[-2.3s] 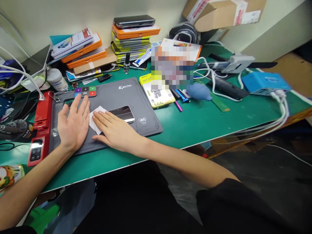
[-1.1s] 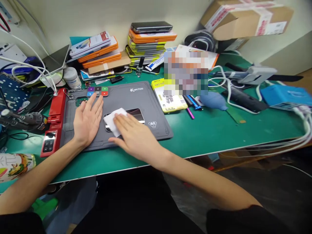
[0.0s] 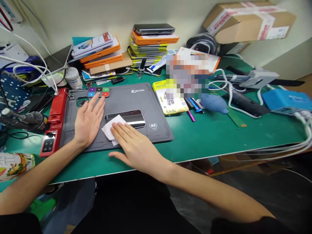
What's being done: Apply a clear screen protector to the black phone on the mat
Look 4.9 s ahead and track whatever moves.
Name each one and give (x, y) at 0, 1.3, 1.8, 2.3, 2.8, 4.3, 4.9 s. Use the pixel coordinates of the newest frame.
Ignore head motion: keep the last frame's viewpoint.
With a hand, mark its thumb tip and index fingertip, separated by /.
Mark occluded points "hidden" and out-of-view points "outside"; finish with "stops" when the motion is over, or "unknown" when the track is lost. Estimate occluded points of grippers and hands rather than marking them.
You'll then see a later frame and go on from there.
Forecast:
white cleaning wipe: (114, 129) (143, 123) (142, 123) (142, 123) (141, 124) (135, 124) (124, 128)
left hand: (87, 102)/(101, 93) (117, 104)/(112, 111) (120, 112)/(115, 110) (118, 112)/(113, 114) (117, 113)/(113, 115) (100, 121)/(102, 118) (103, 122)/(104, 120)
right hand: (109, 152)/(112, 127) (139, 139)/(139, 118) (138, 139)/(139, 120) (138, 140)/(139, 119) (138, 139)/(138, 118) (128, 143)/(131, 118) (119, 153)/(118, 121)

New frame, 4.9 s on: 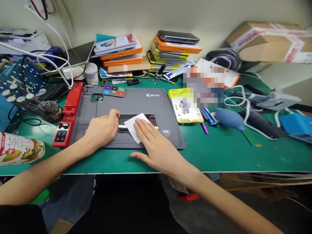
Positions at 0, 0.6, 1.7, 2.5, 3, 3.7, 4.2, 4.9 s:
white cleaning wipe: (136, 127) (122, 119) (125, 119) (142, 116) (142, 116) (150, 117) (147, 117) (145, 115)
left hand: (115, 119)/(115, 116) (105, 100)/(103, 113) (103, 99)/(102, 113) (107, 101)/(103, 115) (110, 103)/(107, 116) (115, 109)/(115, 114) (107, 99)/(103, 119) (113, 104)/(116, 110)
right hand: (128, 152)/(131, 119) (114, 145)/(118, 117) (119, 147)/(123, 117) (137, 137)/(140, 110) (142, 131)/(138, 113) (149, 127)/(145, 116) (146, 122)/(138, 108) (149, 130)/(140, 119)

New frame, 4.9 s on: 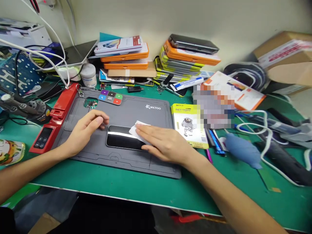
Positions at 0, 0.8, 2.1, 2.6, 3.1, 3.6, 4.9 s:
white cleaning wipe: (140, 131) (132, 131) (118, 135) (119, 136) (115, 139) (119, 138) (124, 132)
left hand: (102, 117)/(106, 122) (84, 105)/(80, 126) (91, 109)/(86, 129) (93, 110)/(87, 130) (94, 112)/(89, 131) (94, 112)/(88, 128) (97, 117)/(84, 134)
right hand: (141, 150)/(133, 136) (126, 167)/(122, 133) (112, 170)/(109, 138) (114, 173)/(107, 142) (111, 173)/(105, 144) (116, 170)/(110, 143) (116, 167)/(114, 139)

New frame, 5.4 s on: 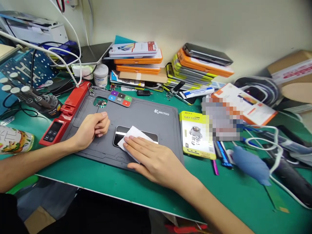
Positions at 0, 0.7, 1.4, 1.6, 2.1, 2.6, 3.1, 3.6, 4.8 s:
white cleaning wipe: (133, 140) (136, 140) (138, 148) (149, 142) (151, 149) (151, 146) (154, 139) (156, 138) (165, 141)
clear screen protector: (85, 110) (85, 110) (85, 110) (85, 110) (85, 110) (89, 110) (93, 110) (97, 109) (125, 108)
left hand: (108, 113)/(94, 128) (109, 114)/(95, 129) (109, 114)/(93, 128) (109, 115)/(93, 129) (109, 116)/(94, 131) (102, 109)/(101, 117) (99, 116)/(91, 103) (100, 118)/(105, 104) (111, 116)/(113, 98)
right hand: (130, 158)/(125, 142) (122, 170)/(129, 141) (122, 175)/(131, 149) (131, 158)/(142, 138) (128, 164)/(148, 139) (131, 158)/(145, 141) (138, 149)/(151, 137) (136, 148)/(152, 134) (156, 132)/(157, 110)

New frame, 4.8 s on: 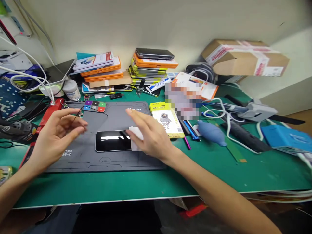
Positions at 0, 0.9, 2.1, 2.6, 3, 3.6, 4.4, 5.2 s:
white cleaning wipe: (136, 138) (143, 144) (151, 120) stops
black phone: (117, 141) (117, 141) (117, 141) (118, 142) (113, 150) (117, 144) (113, 153) (110, 150)
clear screen protector: (91, 120) (88, 135) (105, 136) (87, 139) (87, 137) (86, 135) (87, 134) (95, 130)
left hand: (83, 128)/(82, 112) (87, 120)/(98, 113) (98, 134)/(86, 119) (89, 125)/(77, 106) (88, 123)/(77, 106) (87, 122)/(78, 106) (84, 122)/(75, 106) (90, 129)/(78, 111)
right hand: (128, 131)/(123, 113) (142, 130)/(140, 133) (116, 154)/(116, 126) (123, 155)/(116, 127) (120, 159)/(109, 136) (116, 156)/(120, 123) (116, 142)/(102, 150) (107, 151)/(106, 119)

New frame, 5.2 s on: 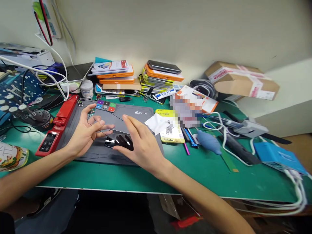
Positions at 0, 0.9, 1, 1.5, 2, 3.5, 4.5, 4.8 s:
black phone: (123, 142) (125, 139) (125, 138) (124, 140) (124, 140) (127, 138) stops
clear screen protector: (110, 124) (135, 133) (132, 136) (127, 140) (126, 142) (127, 140) stops
left hand: (108, 122)/(96, 105) (116, 151)/(114, 114) (116, 152)/(116, 116) (116, 154)/(115, 128) (114, 154)/(111, 134) (113, 151)/(110, 133) stops
right hand: (118, 144)/(126, 114) (143, 142)/(141, 123) (141, 145)/(139, 125) (137, 149)/(134, 130) (137, 151)/(132, 132) (138, 151)/(132, 129) stops

